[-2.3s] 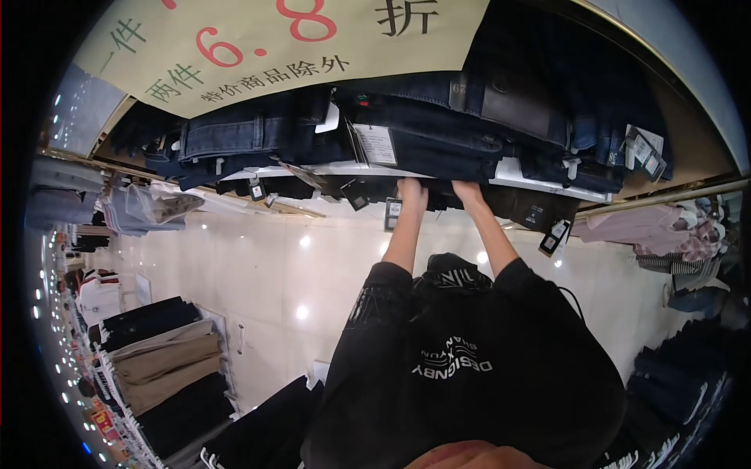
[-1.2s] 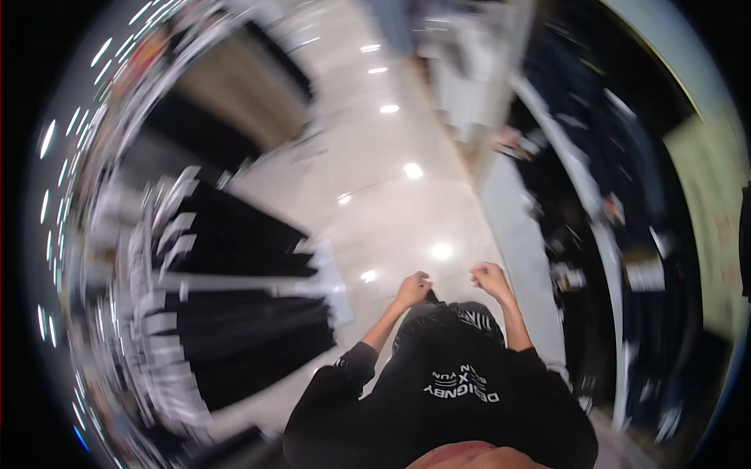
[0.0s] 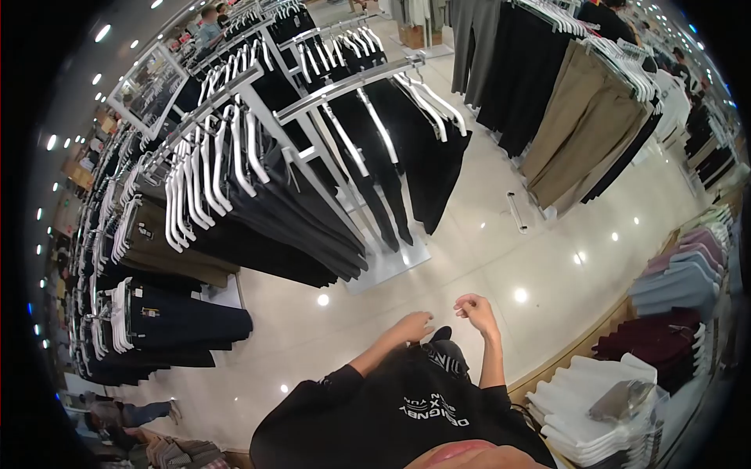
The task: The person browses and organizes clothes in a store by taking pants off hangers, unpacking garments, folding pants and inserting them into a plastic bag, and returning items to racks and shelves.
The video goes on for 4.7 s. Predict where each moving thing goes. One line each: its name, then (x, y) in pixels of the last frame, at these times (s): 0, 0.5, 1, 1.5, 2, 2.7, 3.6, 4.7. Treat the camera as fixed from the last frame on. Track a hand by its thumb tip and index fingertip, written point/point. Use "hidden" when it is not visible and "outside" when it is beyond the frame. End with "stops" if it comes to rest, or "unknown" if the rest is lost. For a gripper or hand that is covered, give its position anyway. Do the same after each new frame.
dark pants on a white clip hanger: (444, 152) (444, 152) (426, 117) (451, 105) (491, 129) (464, 100) (459, 93) (477, 109)
left hand: (433, 329)/(431, 319) (494, 190)/(496, 180) (452, 109)/(429, 94) (449, 95)/(449, 75) (479, 73)/(477, 65) (469, 89)/(459, 91) (472, 105)/(461, 106) (499, 66)/(477, 58)
right hand: (463, 303)/(457, 302) (517, 259)/(512, 254) (518, 157)/(513, 156) (487, 78)/(488, 64) (512, 68)/(508, 66) (497, 16)/(498, 25) (496, 7)/(496, 16) (510, 53)/(509, 55)

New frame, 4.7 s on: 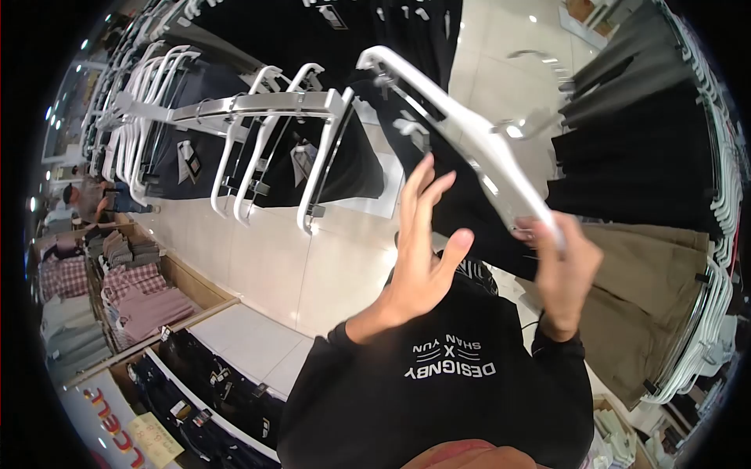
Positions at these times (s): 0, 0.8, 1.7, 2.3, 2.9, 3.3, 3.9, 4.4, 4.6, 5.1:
dark pants on a white clip hanger: (464, 188) (442, 256) (431, 281) (448, 218) (491, 176) (467, 174) (383, 182) (375, 168) (379, 162) (351, 168)
left hand: (469, 228)/(444, 173) (414, 319)/(446, 303) (396, 343)/(420, 331) (476, 254)/(480, 237) (465, 181)/(429, 154) (421, 198)/(415, 193) (379, 218)/(373, 215) (380, 214)/(364, 206) (390, 209)/(374, 202) (351, 205)/(344, 204)
right hand: (532, 223)/(534, 215) (509, 303)/(494, 288) (492, 323)/(476, 304) (499, 279)/(515, 217) (598, 216)/(589, 221) (599, 140)/(591, 149) (417, 85)/(413, 89) (414, 71)/(412, 76) (407, 71)/(406, 75) (352, 80)/(346, 74)

